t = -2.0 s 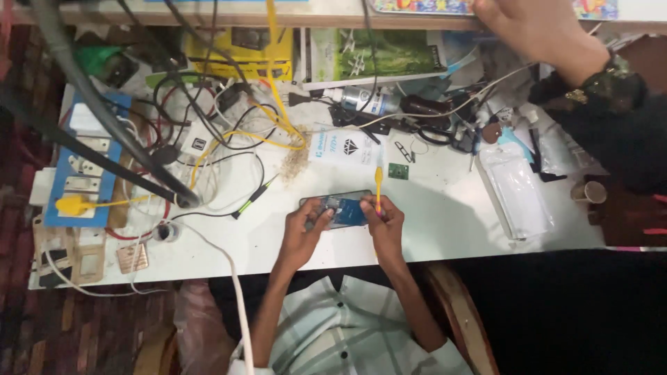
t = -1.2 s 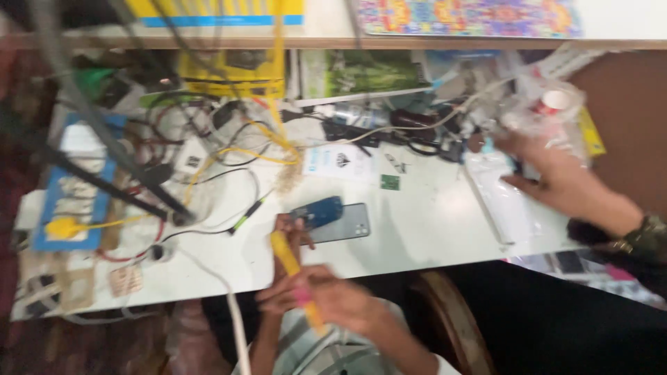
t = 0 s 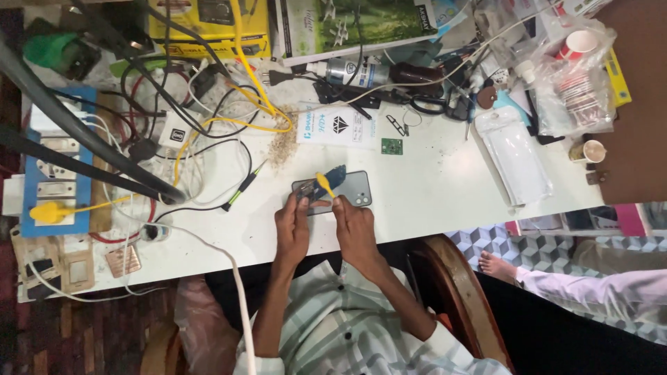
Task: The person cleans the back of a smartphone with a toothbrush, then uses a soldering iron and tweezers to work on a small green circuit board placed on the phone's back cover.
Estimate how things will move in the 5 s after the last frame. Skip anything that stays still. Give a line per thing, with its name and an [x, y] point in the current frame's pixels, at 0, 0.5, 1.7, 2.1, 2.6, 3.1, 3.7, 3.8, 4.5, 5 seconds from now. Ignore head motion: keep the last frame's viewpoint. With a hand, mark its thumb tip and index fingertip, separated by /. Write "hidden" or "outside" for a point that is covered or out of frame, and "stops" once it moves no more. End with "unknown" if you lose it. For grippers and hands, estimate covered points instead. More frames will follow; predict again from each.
blue opened smartphone: [322, 184] [311, 191] [315, 191] [320, 187] [310, 189] [297, 189] [325, 206] [326, 202] [307, 180] [309, 177]
yellow and pink toothbrush: [336, 199] [365, 182] [344, 193] [329, 206] outside [346, 188] [355, 205] [353, 201] [329, 197] [347, 180]
left hand: [303, 204]/[312, 194] [290, 198]/[301, 194] [309, 200]/[305, 188] [309, 200]/[305, 188] [299, 196]/[296, 190] [297, 198]/[291, 196] [328, 212]/[321, 196] [320, 208]/[317, 199] [294, 191]/[302, 175] [296, 191]/[301, 176]
right hand: [335, 205]/[333, 213] [355, 188]/[355, 191] [343, 195]/[348, 208] [336, 206]/[335, 211] outside [322, 198]/[327, 184] [349, 203]/[344, 197] [354, 201]/[345, 194] [331, 197]/[332, 215] [346, 182]/[342, 193]

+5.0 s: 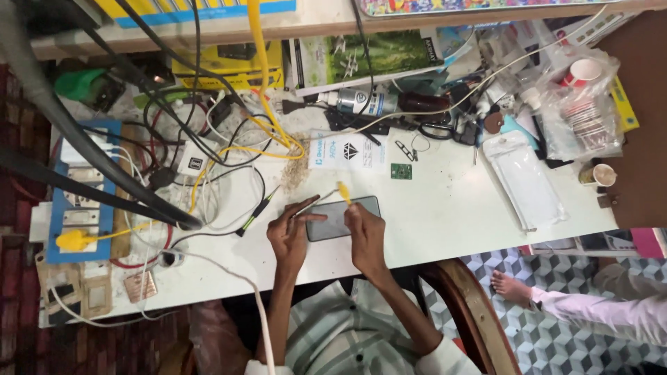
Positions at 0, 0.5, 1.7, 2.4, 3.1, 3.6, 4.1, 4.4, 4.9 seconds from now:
blue opened smartphone: [315, 204] [328, 216] [300, 210] [314, 215] [296, 213] [336, 219] [367, 217] [423, 217] [498, 231]
yellow and pink toothbrush: [351, 206] [366, 221] [330, 360] [332, 251] [372, 226] [379, 213] [395, 293] [475, 262] [543, 244]
left hand: [302, 218]/[307, 204] [319, 227]/[311, 206] [285, 214]/[294, 208] [297, 217]/[306, 211] [294, 217]/[288, 218] [327, 232]/[322, 221] [346, 210]/[355, 181] [410, 219]/[416, 207] [502, 273]/[517, 267]
right hand: [350, 209]/[346, 219] [349, 216]/[353, 214] [336, 354]/outside [335, 251]/[335, 261] [374, 227]/[366, 241] [367, 215]/[369, 218] [398, 238]/[397, 243] [448, 223]/[449, 221] [501, 218]/[514, 207]

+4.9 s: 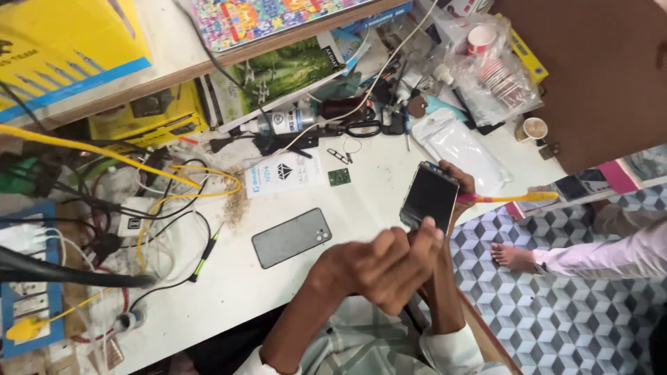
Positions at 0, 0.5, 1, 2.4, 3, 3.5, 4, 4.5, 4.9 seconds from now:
blue opened smartphone: [429, 198] [432, 215] [455, 230] [226, 232] [214, 192] stops
yellow and pink toothbrush: [486, 198] [448, 208] [442, 211] [282, 250] [370, 165] [360, 167] stops
small green circuit board: [339, 177] [339, 177] [339, 177] [339, 177] [339, 177] [336, 168] [334, 189] [291, 216] [295, 221]
black and green precision screwdriver: [205, 254] [205, 254] [205, 254] [205, 254] [212, 237] [216, 259] [273, 238] [219, 263] [238, 268]
left hand: [424, 238]/[434, 228] [421, 243]/[415, 254] [436, 273]/[413, 262] [232, 246]/[234, 227] [216, 244]/[206, 249] [229, 273]/[220, 259] [291, 244]/[255, 227] [232, 278]/[218, 260] [246, 274]/[237, 264]
right hand: [445, 184]/[456, 169] [434, 212]/[424, 185] [451, 205]/[442, 188] [304, 249]/[301, 231] [386, 164]/[389, 162] [351, 177]/[340, 160] [348, 194]/[338, 184] [315, 227]/[305, 222] [315, 169]/[321, 171]

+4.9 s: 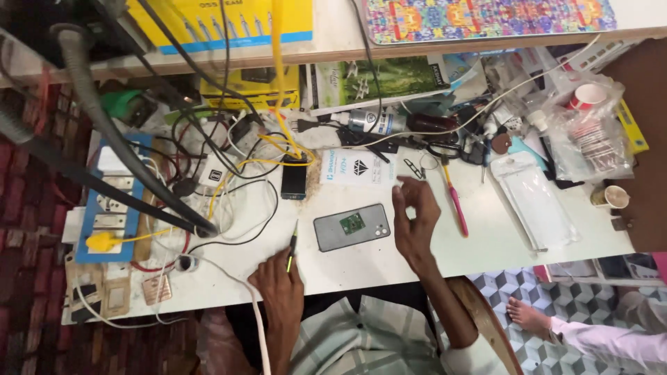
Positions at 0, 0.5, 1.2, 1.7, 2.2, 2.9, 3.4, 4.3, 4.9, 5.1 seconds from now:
black and green precision screwdriver: [292, 250] [298, 250] [300, 261] [276, 260] [339, 259] [387, 148] [352, 179] [288, 235] [300, 231] [304, 229]
yellow soldering iron: hidden hidden [584, 41] hidden hidden [637, 266] [494, 206] [448, 235] [430, 238] [427, 237]
left hand: [292, 258]/[286, 246] [297, 262]/[293, 251] [298, 269]/[293, 264] [267, 263]/[270, 265] [356, 261]/[350, 242] [376, 160]/[398, 150] [358, 207]/[358, 184] [281, 234]/[282, 224] [299, 232]/[307, 225] [299, 234]/[307, 225]

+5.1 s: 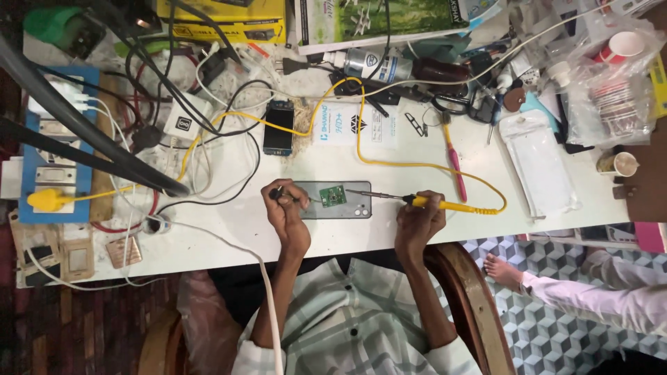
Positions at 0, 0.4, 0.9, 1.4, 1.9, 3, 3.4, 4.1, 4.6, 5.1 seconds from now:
black and green precision screwdriver: [290, 196] [294, 218] [288, 225] [283, 231] [284, 226] [280, 214] [279, 204] [283, 208] [289, 196] [290, 207]
yellow soldering iron: [422, 201] [420, 206] [426, 200] [423, 198] [424, 202] [421, 204] [418, 202] [410, 201] stops
left hand: [282, 197]/[291, 186] [301, 215]/[300, 198] [318, 221]/[303, 199] [322, 212]/[322, 190] [314, 218]/[326, 202] [294, 217]/[269, 198] [277, 197]/[276, 189] [281, 205]/[285, 199] [287, 195]/[291, 193] [289, 205]/[295, 199]
right hand: [439, 198]/[419, 198] [440, 201]/[430, 199] [443, 202]/[432, 197] [443, 201]/[430, 197] [443, 204]/[432, 197] [442, 202]/[428, 199] [436, 194]/[421, 199] [421, 193]/[411, 196] stops

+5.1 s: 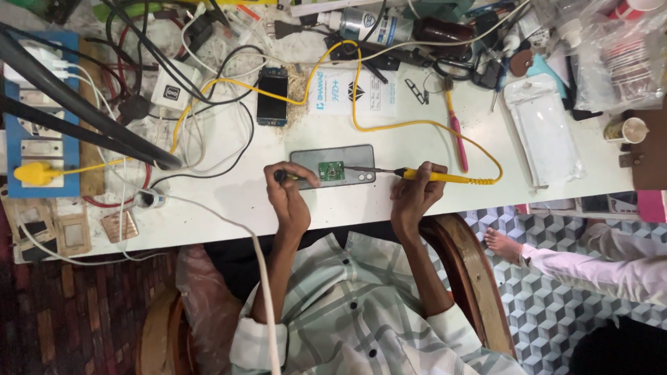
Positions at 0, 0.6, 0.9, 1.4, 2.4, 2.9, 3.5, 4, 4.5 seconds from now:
yellow soldering iron: [415, 174] [417, 175] [404, 161] [401, 159] [412, 191] [416, 183] [417, 185] [416, 197] [392, 187]
left hand: [289, 175]/[295, 169] [296, 176]/[299, 173] [294, 175]/[298, 170] [296, 176]/[300, 167] [293, 177]/[295, 158] [294, 177]/[295, 159] [295, 180]/[295, 158] [300, 176]/[302, 157] [296, 180]/[300, 163]
right hand: [429, 164]/[421, 170] [423, 162]/[420, 169] [401, 153]/[404, 158] [377, 153]/[384, 156] [418, 182]/[415, 184] [429, 178]/[423, 181] [429, 177]/[425, 182] [417, 187]/[417, 191] [386, 173]/[389, 163]

